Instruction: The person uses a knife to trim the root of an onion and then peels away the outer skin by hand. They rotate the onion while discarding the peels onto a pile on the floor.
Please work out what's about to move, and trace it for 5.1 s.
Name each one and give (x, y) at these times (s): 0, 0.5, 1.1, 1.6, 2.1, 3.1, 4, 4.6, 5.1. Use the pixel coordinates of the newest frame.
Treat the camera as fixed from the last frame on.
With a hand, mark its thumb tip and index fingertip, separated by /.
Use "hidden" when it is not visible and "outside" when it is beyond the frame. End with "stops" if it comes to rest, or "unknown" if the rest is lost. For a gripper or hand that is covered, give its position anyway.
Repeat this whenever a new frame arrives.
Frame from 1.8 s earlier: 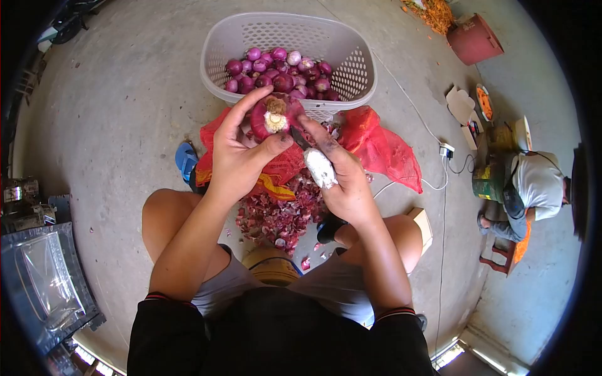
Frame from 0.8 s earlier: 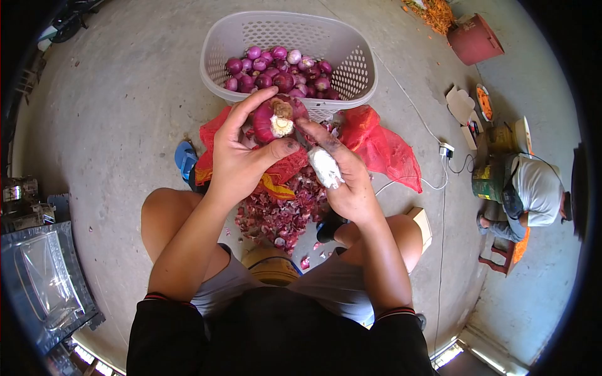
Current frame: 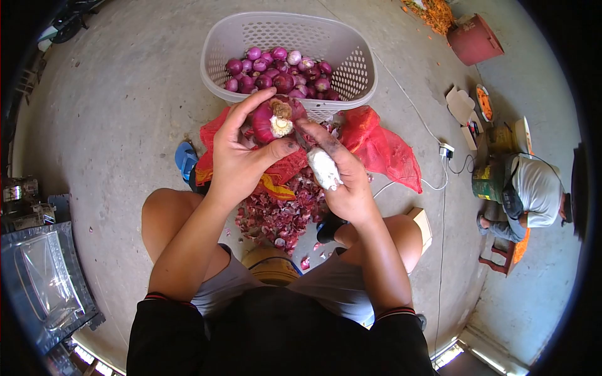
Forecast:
small paring knife: (304, 140) (302, 140) (303, 137) (306, 133) (307, 137) (303, 136) (303, 138) (313, 130) (304, 136)

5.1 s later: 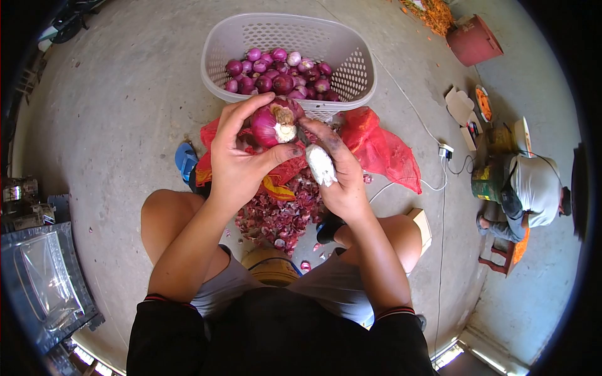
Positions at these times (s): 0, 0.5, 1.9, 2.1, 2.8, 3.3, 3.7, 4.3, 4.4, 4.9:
small paring knife: (304, 137) (302, 138) (302, 136) (302, 136) (302, 141) (302, 138) (301, 139) (323, 122) (335, 118) (306, 138)
left hand: (296, 151)/(270, 98) (295, 147)/(269, 97) (294, 145)/(268, 100) (295, 145)/(268, 101) (295, 149)/(264, 100) (296, 148)/(262, 100) (296, 153)/(265, 102) (293, 148)/(260, 101) stops
right hand: (306, 161)/(307, 122) (306, 161)/(304, 128) (305, 158)/(304, 123) (305, 158)/(304, 122) (304, 163)/(313, 122) (303, 160)/(308, 125) (301, 160)/(308, 123) (321, 146)/(324, 116) (329, 142)/(334, 113) (304, 160)/(309, 124)

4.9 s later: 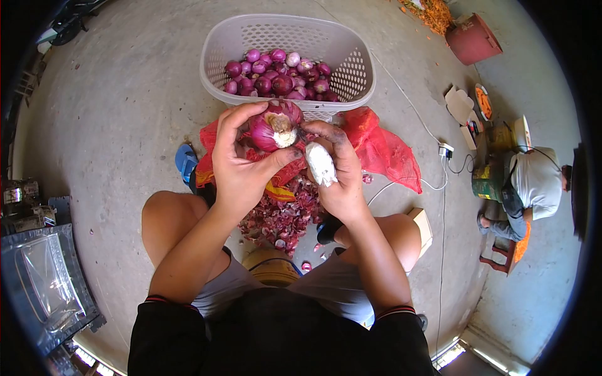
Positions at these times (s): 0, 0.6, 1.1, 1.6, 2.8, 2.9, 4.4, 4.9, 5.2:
large red onion: (276, 125) (271, 121) (276, 126) (276, 134) (286, 143) (288, 144) hidden hidden (287, 145)
small paring knife: (304, 139) (338, 120) (290, 142) (328, 138) (319, 143) (318, 145) (321, 144) (321, 143) (316, 144)
left hand: (293, 151)/(257, 103) (276, 144)/(249, 97) (256, 121)/(267, 96) (244, 122)/(270, 101) (260, 136)/(282, 109) (265, 140)/(286, 112) unknown
right hand: (303, 161)/(307, 124) (332, 145)/(336, 112) (302, 168)/(305, 124) (315, 161)/(314, 143) (300, 161)/(314, 159) (300, 162)/(312, 160) (305, 164)/(312, 156) (304, 161)/(312, 156) (303, 164)/(308, 159)

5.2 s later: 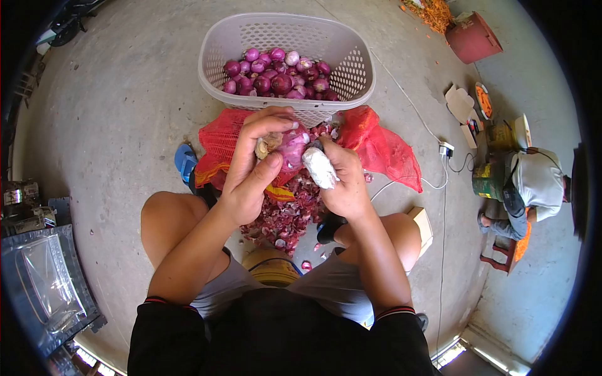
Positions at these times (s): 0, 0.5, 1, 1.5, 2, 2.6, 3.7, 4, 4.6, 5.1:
large red onion: (285, 147) (281, 138) (287, 147) (290, 151) (288, 148) (289, 146) (283, 135) (277, 129) stops
small paring knife: (315, 145) (329, 141) (320, 145) (329, 147) (322, 146) (331, 151) (334, 155) (335, 138) (323, 138) (321, 148)
left hand: (278, 156)/(288, 122) (271, 146)/(276, 111) (287, 159)/(292, 123) (288, 164)/(294, 129) (289, 164)/(296, 129) (295, 172)/(293, 124) (271, 154)/(278, 104) (269, 134)/(272, 95) (253, 120)/(272, 98) (249, 120)/(271, 101)
right hand: (302, 165)/(306, 160) (305, 162)/(322, 157) (305, 165)/(311, 160) (311, 164)/(316, 152) (310, 164)/(320, 162) (305, 166)/(316, 148) (315, 165)/(327, 148) (328, 160)/(330, 138) (328, 163)/(327, 130) (322, 171)/(319, 124)

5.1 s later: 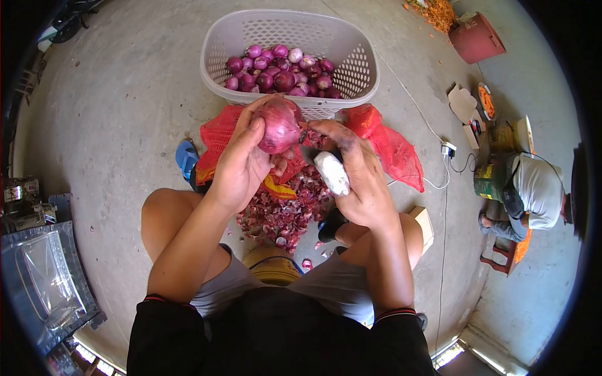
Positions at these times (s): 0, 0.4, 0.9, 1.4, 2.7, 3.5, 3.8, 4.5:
small paring knife: (325, 147) (321, 148) (318, 148) (317, 150) (315, 147) (318, 140) (333, 133) (315, 159)
right hand: (326, 170)/(324, 122) (325, 170)/(322, 128) (328, 171)/(318, 128) (323, 173)/(316, 130) (313, 170)/(308, 133) (319, 164)/(315, 128) (324, 158)/(330, 121) (316, 180)/(310, 138)

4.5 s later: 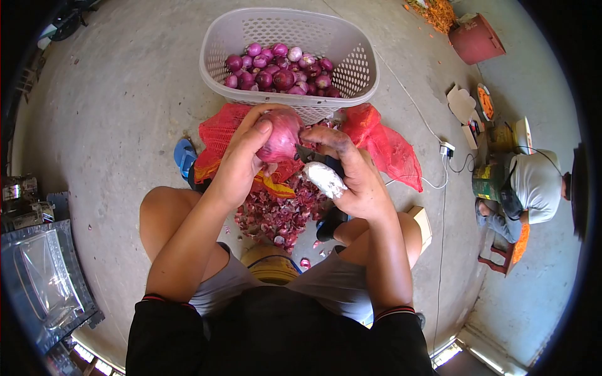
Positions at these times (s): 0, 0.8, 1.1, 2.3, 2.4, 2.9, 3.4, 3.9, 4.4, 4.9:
large red onion: (277, 134) (283, 139) (284, 145) (289, 155) (291, 157) (287, 142) (278, 131) (284, 134) (289, 143) (283, 140)
small paring knife: (316, 157) (321, 146) (333, 131) (334, 132) (339, 130) (362, 127) (353, 173) (319, 159) (332, 145) (338, 126)
piece of red onion skin: hidden hidden hidden (314, 126) (319, 126) (337, 115) hidden hidden hidden hidden
left hand: (264, 121)/(286, 109) (270, 126)/(289, 115) (275, 133)/(295, 121) (278, 142)/(299, 126) (282, 146)/(301, 128) (271, 140)/(288, 112) (250, 118)/(275, 105) (261, 119)/(283, 112) (265, 126)/(293, 119) (253, 132)/(283, 105)
right hand: (317, 178)/(311, 136) (324, 170)/(315, 136) (329, 154)/(331, 120) (326, 152)/(329, 123) (332, 150)/(336, 120) (351, 145)/(353, 117) (341, 184)/(338, 136) (317, 184)/(323, 135) (329, 166)/(329, 132) (331, 149)/(336, 116)

